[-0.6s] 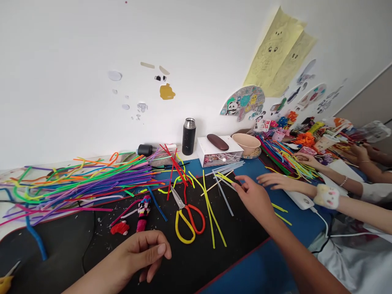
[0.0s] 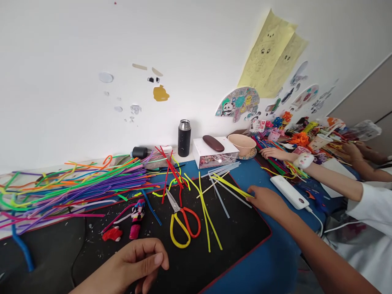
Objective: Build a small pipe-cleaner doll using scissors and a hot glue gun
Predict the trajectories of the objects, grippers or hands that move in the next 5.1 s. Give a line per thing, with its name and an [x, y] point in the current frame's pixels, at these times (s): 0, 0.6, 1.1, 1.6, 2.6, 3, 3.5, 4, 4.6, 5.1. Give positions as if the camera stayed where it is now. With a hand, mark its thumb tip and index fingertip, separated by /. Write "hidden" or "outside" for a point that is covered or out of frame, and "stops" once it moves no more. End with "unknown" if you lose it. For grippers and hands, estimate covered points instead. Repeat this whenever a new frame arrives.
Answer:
bunch of yellow pipe cleaners: [248, 197] [254, 197] [219, 219] [203, 214] [189, 211] stops
single long yellow pipe cleaner: hidden hidden hidden hidden hidden [203, 245] [173, 237] [112, 260] [106, 248] [106, 242]
left hand: [166, 250]/[165, 269] [164, 254]/[164, 275] [157, 261]/[158, 282] [152, 258]/[154, 280] outside unknown
right hand: [249, 197]/[249, 193] [254, 195]/[254, 199] [210, 202]/[218, 208] [206, 198]/[210, 207] [200, 215]/[209, 224] [199, 252]/[213, 260] [164, 242]/[176, 252] [110, 269]/[121, 280] [117, 267]/[131, 274] [130, 252]/[135, 268]

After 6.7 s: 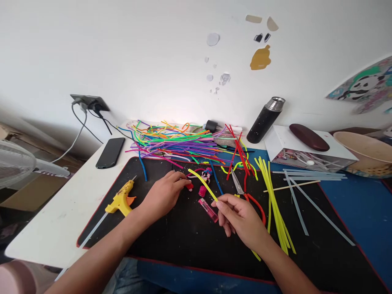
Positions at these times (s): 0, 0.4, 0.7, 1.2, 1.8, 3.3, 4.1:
small red pipe-cleaner doll piece with white tip: [189, 186] [190, 185] [191, 182] [202, 195] [206, 200] [206, 201] [198, 186]
left hand: [184, 185]/[193, 185] [188, 184]/[193, 183] [190, 183]/[192, 185] [203, 197]/[203, 201] [209, 201]/[206, 207] [206, 202]/[204, 207] [199, 186]/[200, 186]
right hand: [216, 199]/[212, 210] [214, 199]/[210, 209] [215, 196]/[210, 205] [211, 191]/[209, 198] [209, 197]/[207, 202] [208, 198]/[208, 206] [211, 199]/[203, 207]

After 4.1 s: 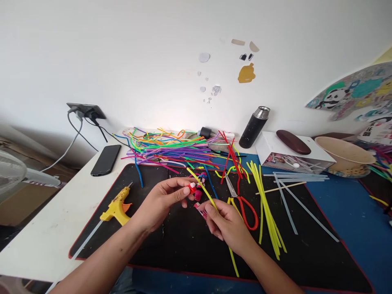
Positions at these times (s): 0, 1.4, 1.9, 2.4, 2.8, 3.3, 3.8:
single long yellow pipe cleaner: [219, 216] [219, 230] [219, 230] [217, 231] [211, 228] [199, 226] [199, 226]
small red pipe-cleaner doll piece with white tip: [192, 188] [180, 184] [184, 184] [177, 181] [162, 177] [159, 179] [104, 160]
left hand: [194, 189]/[195, 189] [184, 182]/[183, 186] [187, 184]/[185, 186] [179, 180]/[177, 182] [162, 178]/[163, 179] [158, 180]/[160, 181] [108, 162]/[108, 163]
right hand: [205, 201]/[198, 210] [195, 198]/[193, 209] [193, 197]/[191, 208] [193, 193]/[188, 205] [178, 197]/[180, 209] [180, 192]/[178, 193] [195, 207]/[193, 210]

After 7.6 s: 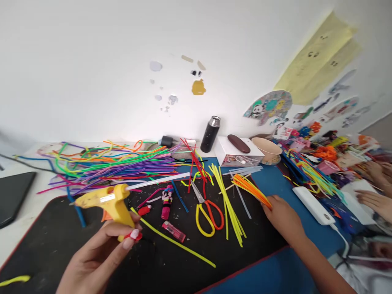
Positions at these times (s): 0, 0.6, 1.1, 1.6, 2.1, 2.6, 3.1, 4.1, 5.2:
small red pipe-cleaner doll piece with white tip: [134, 235] [131, 234] [138, 239] [147, 245] [156, 252] [174, 280] [142, 189] [139, 188] [142, 192]
yellow hot glue gun: [110, 202] [107, 201] [119, 202] [131, 204] [143, 205] [167, 209] [180, 181] [180, 192] [177, 197]
bunch of orange pipe cleaners: [257, 194] [265, 196] [148, 149] [136, 160] [146, 161] stops
left hand: [136, 241]/[132, 236] [128, 233]/[129, 237] unknown
right hand: [265, 203]/[266, 207] [256, 194]/[258, 202] [163, 156]/[165, 157] [153, 160]/[151, 158] [157, 238]/[151, 221] [163, 218]/[153, 224] [177, 184]/[166, 195] [173, 198]/[170, 209] [170, 205]/[177, 219]

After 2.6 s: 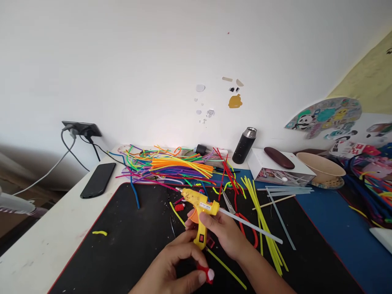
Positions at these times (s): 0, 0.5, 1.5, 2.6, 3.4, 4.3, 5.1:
small red pipe-cleaner doll piece with white tip: [207, 274] [184, 185] [180, 186] stops
yellow hot glue gun: [202, 208] [215, 185] [212, 197] [209, 201] stops
left hand: [209, 271]/[207, 274] [186, 186]/[183, 189] [182, 187]/[179, 185] [183, 191]/[178, 189] stops
right hand: [201, 212]/[190, 218] [213, 186]/[202, 195] [207, 200]/[203, 210] [204, 205]/[209, 221] [203, 206]/[211, 224] [203, 206]/[210, 223] [203, 206]/[208, 222]

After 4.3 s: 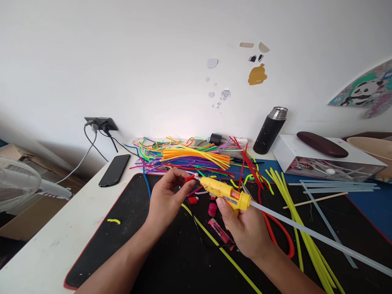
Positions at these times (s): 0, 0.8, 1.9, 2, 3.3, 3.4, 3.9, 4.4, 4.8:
small red pipe-cleaner doll piece with white tip: [192, 178] [192, 177] [185, 172] [183, 170] [160, 158] [152, 161] [171, 214] [169, 212] hidden
yellow hot glue gun: [227, 194] [226, 195] [222, 195] [222, 195] [229, 188] stops
left hand: [194, 181]/[189, 179] [194, 180]/[188, 179] [189, 173]/[183, 173] [187, 171]/[181, 171] [166, 161]/[160, 160] [159, 164]/[153, 162] [173, 216]/[171, 214] [169, 211]/[167, 209] [185, 213]/[191, 211]
right hand: [218, 199]/[228, 221] [218, 199]/[226, 219] [216, 199]/[213, 210] [216, 199]/[214, 212] [222, 194]/[220, 207] [224, 192]/[223, 207] [224, 192]/[225, 210] [224, 191]/[224, 208] [225, 192]/[221, 206]

